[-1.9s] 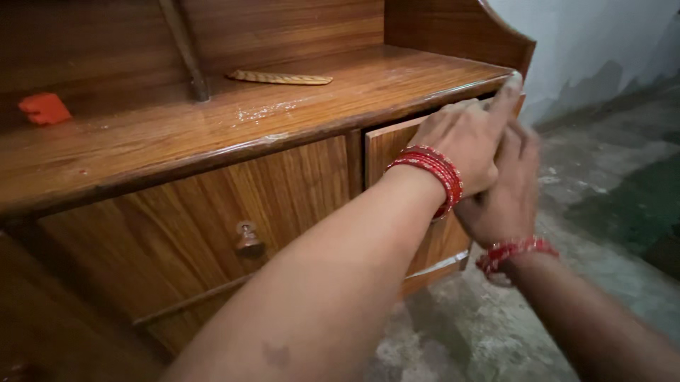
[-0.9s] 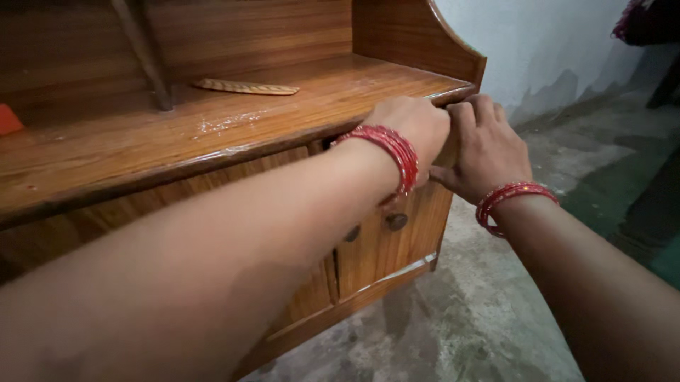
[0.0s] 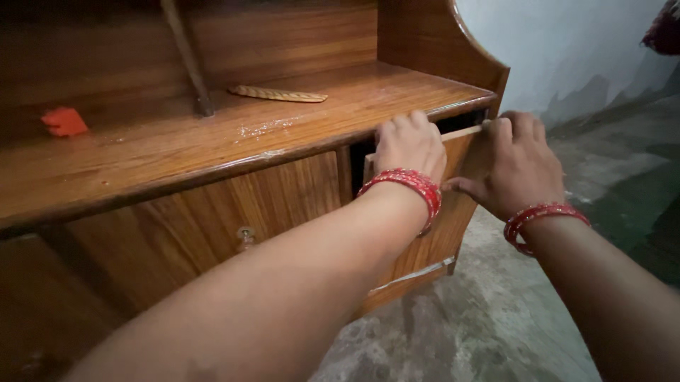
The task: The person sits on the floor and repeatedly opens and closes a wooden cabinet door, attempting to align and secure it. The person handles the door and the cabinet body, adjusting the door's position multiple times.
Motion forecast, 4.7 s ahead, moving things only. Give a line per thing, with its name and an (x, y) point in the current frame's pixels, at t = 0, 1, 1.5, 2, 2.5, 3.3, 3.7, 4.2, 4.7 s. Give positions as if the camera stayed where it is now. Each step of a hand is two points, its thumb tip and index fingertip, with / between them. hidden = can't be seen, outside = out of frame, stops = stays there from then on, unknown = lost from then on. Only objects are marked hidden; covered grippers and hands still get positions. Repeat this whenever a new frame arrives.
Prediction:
wooden cabinet door with round knob: (423, 218) (437, 221) (430, 221) (429, 220) (432, 222) (441, 221) (449, 237) (452, 219) (445, 213)
left hand: (428, 142)/(417, 135) (440, 135)/(437, 132) (439, 141)/(435, 133) (437, 135)/(433, 130) (440, 134)/(437, 133) (434, 172)/(430, 156) (448, 181)/(445, 168) (438, 187)/(440, 155) (437, 183)/(437, 147)
right hand: (454, 184)/(493, 125) (475, 180)/(520, 126) (472, 183)/(512, 129) (466, 187)/(512, 127) (464, 187)/(514, 125) (434, 215)/(483, 153) (446, 223)/(500, 162) (437, 220)/(470, 206) (418, 231)/(440, 218)

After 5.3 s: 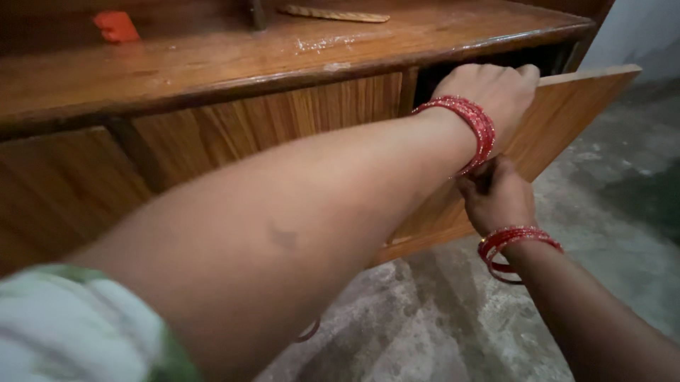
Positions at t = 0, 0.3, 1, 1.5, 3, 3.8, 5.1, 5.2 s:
wooden cabinet door with round knob: (505, 159) (496, 158) (484, 153) (493, 152) (480, 163) (461, 153) (562, 277) (564, 272)
left hand: (507, 109)/(514, 84) (497, 107)/(508, 79) (477, 118)/(493, 74) (510, 87)/(502, 77) (510, 92)/(497, 79) (398, 258)/(415, 237) (441, 290)/(441, 278) (471, 310)/(467, 302)
right hand: (460, 181)/(482, 176) (465, 181)/(484, 171) (419, 203)/(474, 165) (414, 221)/(449, 190) (400, 238)/(398, 231) (421, 251)/(434, 227) (452, 234)/(461, 216) (452, 232)/(463, 215)

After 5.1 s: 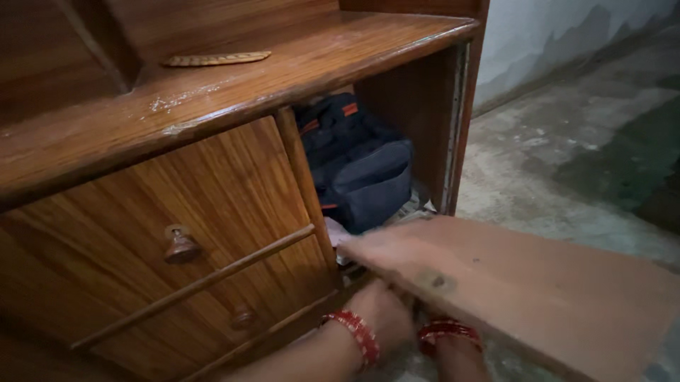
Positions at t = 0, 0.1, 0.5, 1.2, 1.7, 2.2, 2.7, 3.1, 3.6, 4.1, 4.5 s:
wooden cabinet door with round knob: (521, 286) (521, 280) (504, 223) (480, 200) (442, 179) (424, 192) (401, 194) (409, 195) (412, 181) (408, 179) (407, 185)
left hand: (402, 326)/(402, 310) (430, 349)/(427, 339) (617, 210)/(655, 163) (512, 154)/(520, 126) (425, 140)/(427, 103) (395, 154)/(393, 127) (372, 148)/(372, 115) (380, 156)/(387, 119) (377, 142)/(376, 109) (385, 120)/(381, 102) (385, 131)/(391, 91)
right hand: (397, 262)/(407, 237) (398, 259)/(409, 235) (406, 257)/(419, 232) (397, 265)/(415, 227) (380, 236)/(461, 179) (365, 244)/(452, 191) (356, 254)/(429, 202) (347, 256)/(430, 212) (343, 266)/(409, 221) (358, 259)/(402, 222) (367, 247)/(406, 224)

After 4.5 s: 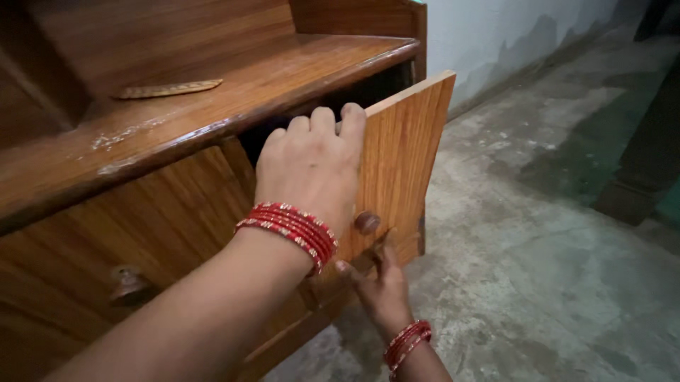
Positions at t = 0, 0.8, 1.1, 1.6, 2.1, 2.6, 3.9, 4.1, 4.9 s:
wooden cabinet door with round knob: (372, 202) (363, 201) (365, 203) (357, 206) (360, 198) (357, 198) (356, 197) (362, 199) (376, 204)
left hand: (341, 152)/(344, 113) (346, 139)/(345, 116) (351, 145)/(347, 115) (364, 134)/(353, 117) (369, 133)/(353, 101) (368, 131)/(349, 98) (366, 128)/(349, 107) (371, 122)/(357, 105) (368, 136)/(357, 113)
right hand: (339, 265)/(379, 238) (381, 156)/(387, 86) (377, 159)/(383, 83) (382, 137)/(377, 77) (389, 143)/(385, 83) (397, 146)/(400, 77) (407, 113)/(408, 69) (404, 114)/(409, 61) (437, 141)/(417, 57)

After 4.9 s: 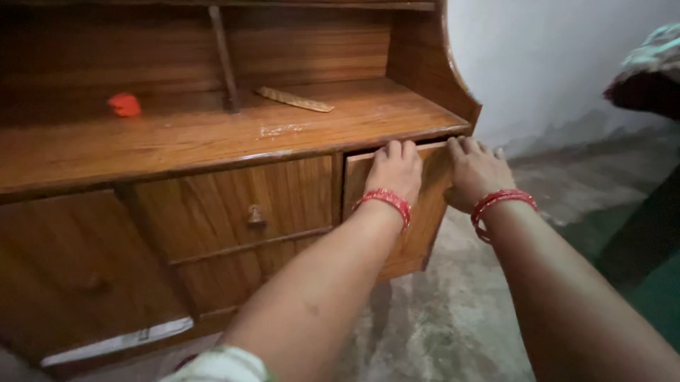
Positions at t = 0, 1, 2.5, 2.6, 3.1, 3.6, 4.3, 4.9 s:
wooden cabinet door with round knob: (402, 218) (392, 212) (383, 205) (381, 206) (385, 210) (392, 218) (380, 222) (385, 224)
left hand: (410, 174)/(407, 157) (382, 235)/(393, 184) (365, 234)/(385, 190) (363, 231)/(384, 185) (378, 220)/(386, 170) (385, 234)/(390, 179) (378, 236)/(387, 183) (372, 231)/(386, 183)
right hand: (451, 191)/(456, 137) (446, 190)/(451, 143) (450, 193)/(448, 147) (449, 192)/(450, 142) (441, 188)/(456, 136) (442, 196)/(445, 144) (406, 207)/(412, 153) (416, 203)/(418, 153)

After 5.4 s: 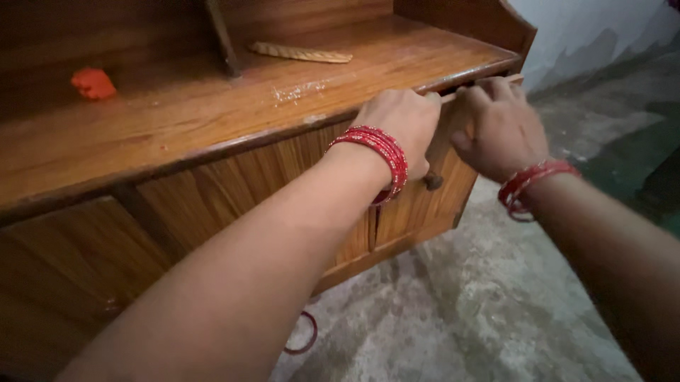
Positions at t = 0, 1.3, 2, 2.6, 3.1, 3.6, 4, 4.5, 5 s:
wooden cabinet door with round knob: (436, 170) (432, 156) (436, 155) (434, 154) (434, 147) (433, 151) (436, 151) (423, 152) (425, 153)
left hand: (414, 156)/(419, 115) (439, 132)/(418, 119) (423, 163)/(421, 118) (423, 162)/(418, 127) (415, 216)/(385, 157) (415, 217)/(381, 154) (411, 214)/(382, 156) (388, 222)/(370, 198) (374, 223)/(371, 211)
right hand: (453, 134)/(460, 85) (369, 188)/(404, 123) (375, 212)/(399, 153) (380, 217)/(417, 153) (396, 186)/(431, 151) (390, 213)/(431, 151) (401, 212)/(435, 155) (398, 205)/(424, 154) (422, 177)/(424, 148)

